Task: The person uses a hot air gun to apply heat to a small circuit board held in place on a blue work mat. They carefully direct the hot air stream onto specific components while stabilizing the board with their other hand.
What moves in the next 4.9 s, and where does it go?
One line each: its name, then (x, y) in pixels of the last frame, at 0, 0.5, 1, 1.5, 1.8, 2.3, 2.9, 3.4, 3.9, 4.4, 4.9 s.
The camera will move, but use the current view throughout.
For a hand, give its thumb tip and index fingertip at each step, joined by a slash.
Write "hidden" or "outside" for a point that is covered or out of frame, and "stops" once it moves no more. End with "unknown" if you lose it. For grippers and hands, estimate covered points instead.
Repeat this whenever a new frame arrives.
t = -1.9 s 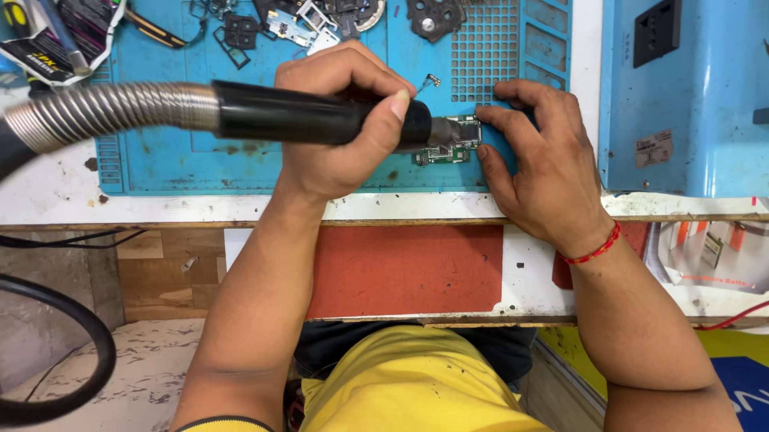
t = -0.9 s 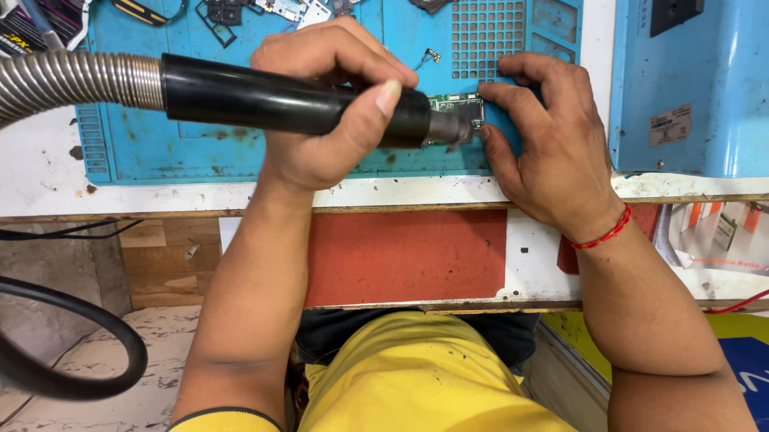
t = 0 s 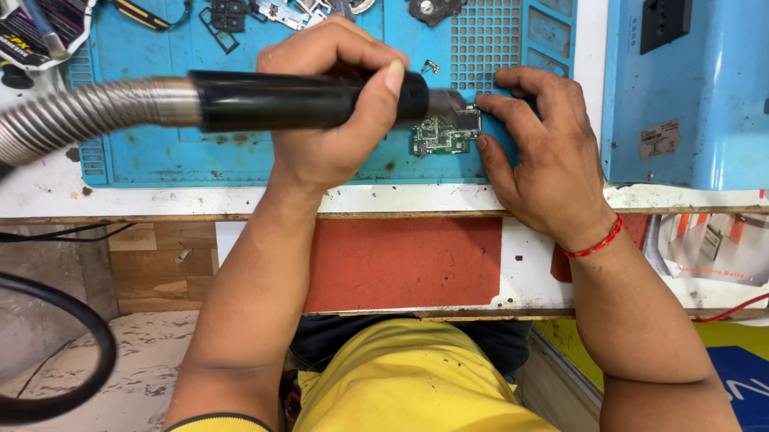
left hand: (392, 82)/(386, 81) (396, 85)/(392, 78) (406, 100)/(400, 99) (403, 106)/(396, 101) (389, 74)/(383, 76) (395, 87)/(388, 84) (397, 85)/(391, 86) (393, 75)/(389, 75) (396, 88)/(390, 89) (385, 87)/(382, 87) (396, 93)/(393, 96)

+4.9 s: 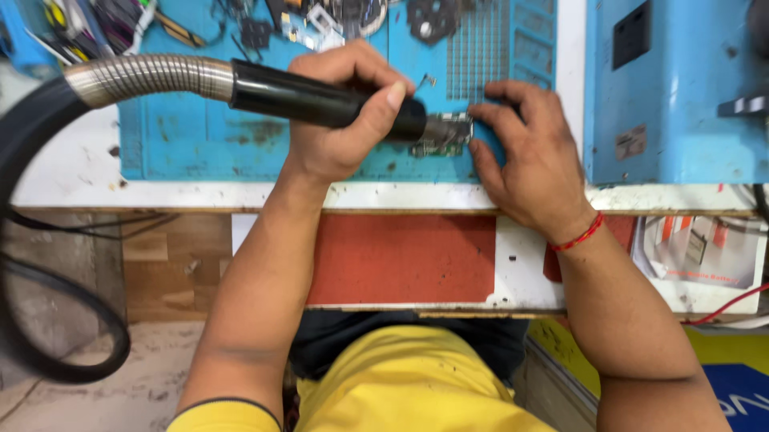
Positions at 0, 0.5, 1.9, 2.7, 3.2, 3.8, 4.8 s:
black hot air gun with hose: (310, 102) (295, 109) (320, 112) (298, 111) (308, 109) (310, 119) (303, 116)
left hand: (396, 97)/(393, 101) (394, 104)/(392, 103) (406, 114)/(403, 112) (392, 94)/(388, 95) (396, 96)/(391, 93) (401, 103)/(396, 104) (394, 92)/(390, 93)

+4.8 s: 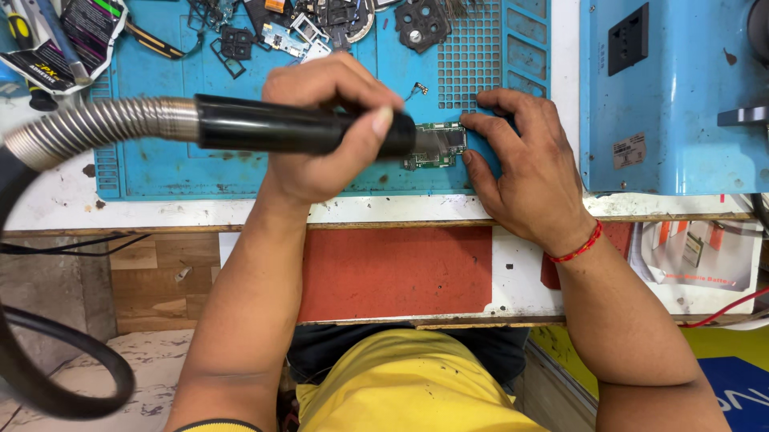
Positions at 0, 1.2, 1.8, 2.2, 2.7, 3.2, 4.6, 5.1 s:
black hot air gun with hose: (286, 130) (289, 119) (281, 115) (272, 113) (270, 120) (282, 125) (276, 182) (277, 192)
left hand: (383, 102)/(378, 103) (379, 97)/(376, 102) (376, 93)/(372, 98) (371, 108)/(368, 109) (368, 91)/(366, 94) (382, 104)/(383, 101) (341, 150)/(346, 143) (336, 158)/(343, 150)

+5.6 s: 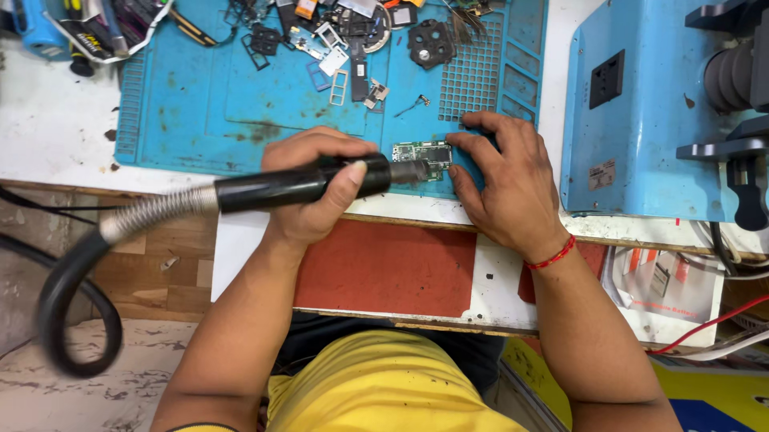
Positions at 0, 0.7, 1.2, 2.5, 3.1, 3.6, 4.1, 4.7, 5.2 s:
black hot air gun with hose: (292, 186) (282, 172) (280, 173) (278, 184) (264, 166) (262, 169) (270, 172) (276, 172) (281, 183)
left hand: (358, 161)/(358, 148) (351, 154)/(353, 137) (351, 148)/(353, 132) (349, 162)/(347, 140) (319, 137)/(320, 121) (332, 146)/(335, 133) (342, 149)/(343, 131) (350, 155)/(350, 140) (353, 161)/(350, 149)

